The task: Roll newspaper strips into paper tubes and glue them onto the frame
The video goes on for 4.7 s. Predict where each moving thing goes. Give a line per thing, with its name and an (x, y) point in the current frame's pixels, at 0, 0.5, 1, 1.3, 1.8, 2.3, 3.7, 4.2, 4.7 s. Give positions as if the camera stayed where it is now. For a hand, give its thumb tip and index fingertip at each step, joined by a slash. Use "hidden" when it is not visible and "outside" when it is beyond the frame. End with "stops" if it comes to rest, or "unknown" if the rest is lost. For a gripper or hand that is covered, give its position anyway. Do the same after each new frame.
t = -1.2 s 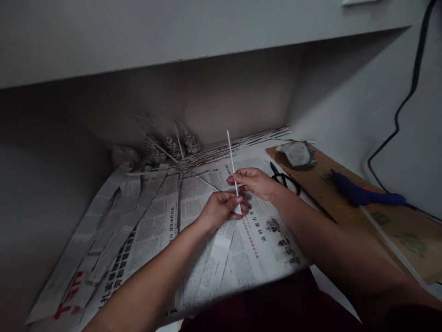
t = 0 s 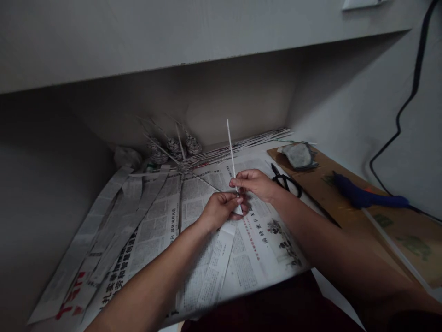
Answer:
newspaper strip rolled into a thin tube: (236, 184) (223, 183) (220, 182) (220, 184) (226, 185) (235, 183) (229, 187) (226, 193) (231, 189)
left hand: (247, 199)/(248, 204) (233, 186)/(235, 188) (226, 183)/(228, 184) (224, 182)/(227, 183) (233, 188)/(237, 191) (246, 198)/(246, 202) (241, 203)/(245, 206) (238, 210)/(242, 212) (239, 211)/(243, 215)
right hand: (233, 180)/(233, 183) (231, 182)/(233, 188) (227, 198)/(232, 196) (229, 191)/(231, 196) (236, 178)/(232, 183) (231, 181)/(232, 184) (282, 152)/(294, 149) (225, 185)/(217, 190) (228, 183)/(226, 188)

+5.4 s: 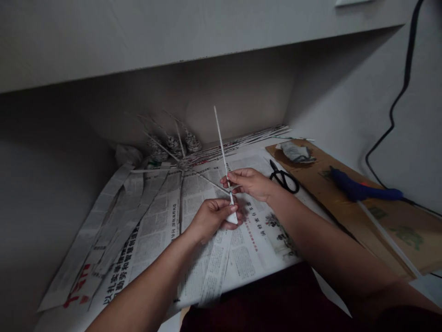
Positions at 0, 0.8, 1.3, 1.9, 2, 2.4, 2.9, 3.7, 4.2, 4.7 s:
newspaper strip rolled into a thin tube: (229, 183) (228, 180) (227, 179) (228, 169) (227, 170) (227, 167) (228, 162) (224, 161) (224, 156) (227, 151)

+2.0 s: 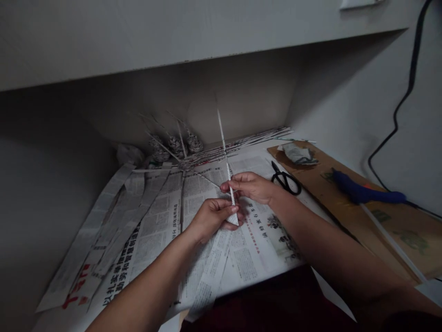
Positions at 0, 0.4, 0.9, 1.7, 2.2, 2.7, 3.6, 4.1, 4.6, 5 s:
newspaper strip rolled into a thin tube: (229, 170) (229, 167) (230, 162) (227, 161) (226, 156) (229, 151) (228, 149) (229, 147) (229, 146) (230, 142)

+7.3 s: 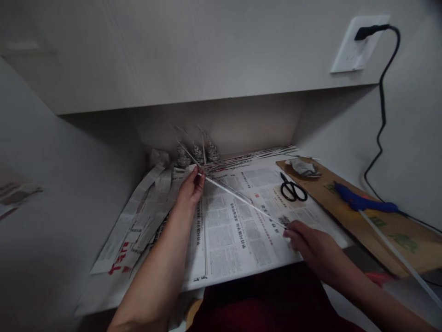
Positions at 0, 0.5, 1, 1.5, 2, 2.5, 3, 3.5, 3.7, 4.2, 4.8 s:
newspaper strip rolled into a thin tube: (266, 214) (268, 228) (272, 243) (270, 243) (265, 239) (264, 234) (265, 235) (266, 237) (260, 224) (260, 222) (259, 220)
right hand: (286, 232)/(287, 237) (280, 245)/(278, 246) (282, 250)/(275, 263) (272, 238)/(270, 254) (265, 233)/(263, 250) (259, 225)/(255, 237) (256, 221)/(252, 233) (252, 217)/(250, 230) (248, 219)/(250, 224) (246, 213)/(248, 220) (238, 203)/(239, 211)

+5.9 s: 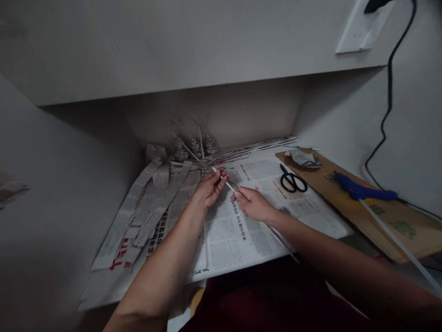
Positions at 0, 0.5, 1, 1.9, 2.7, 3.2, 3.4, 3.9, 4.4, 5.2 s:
newspaper strip rolled into a thin tube: (262, 221) (262, 222) (260, 221) (263, 225) (266, 216) (268, 225) (266, 223) (265, 219) (267, 224) (277, 229)
left hand: (219, 171)/(222, 169) (221, 171)/(225, 171) (219, 170)/(224, 172) (220, 170)/(225, 172) (207, 166)/(212, 167) (220, 171)/(225, 173) (219, 171)/(225, 172) (221, 171)/(225, 173) (216, 169)/(220, 170) (204, 167)/(210, 168)
right hand: (234, 193)/(236, 200) (234, 189)/(235, 199) (233, 188)/(235, 198) (231, 183)/(230, 195) (257, 215)/(259, 221) (237, 199)/(237, 206) (236, 197)/(235, 204) (233, 191)/(238, 199) (241, 197)/(239, 207) (283, 231)/(285, 247)

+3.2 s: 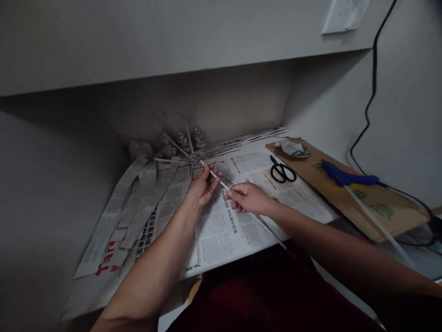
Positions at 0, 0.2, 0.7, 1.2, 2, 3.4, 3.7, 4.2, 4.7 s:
newspaper strip rolled into a thin tube: (257, 217) (256, 215) (254, 211) (256, 216) (265, 221) (257, 210) (264, 221) stops
left hand: (208, 166)/(213, 167) (207, 165)/(213, 166) (208, 165)/(213, 167) (203, 163)/(208, 165) (191, 163)/(197, 163) (192, 162)/(198, 163) (194, 163)/(199, 163) (195, 162)/(200, 163) (198, 162)/(204, 163)
right hand: (226, 193)/(226, 200) (225, 191)/(224, 198) (221, 186)/(227, 193) (229, 191)/(228, 201) (271, 222)/(273, 237) (250, 214)/(252, 214) (253, 207)/(253, 222) (242, 197)/(243, 213) (237, 193)/(240, 207)

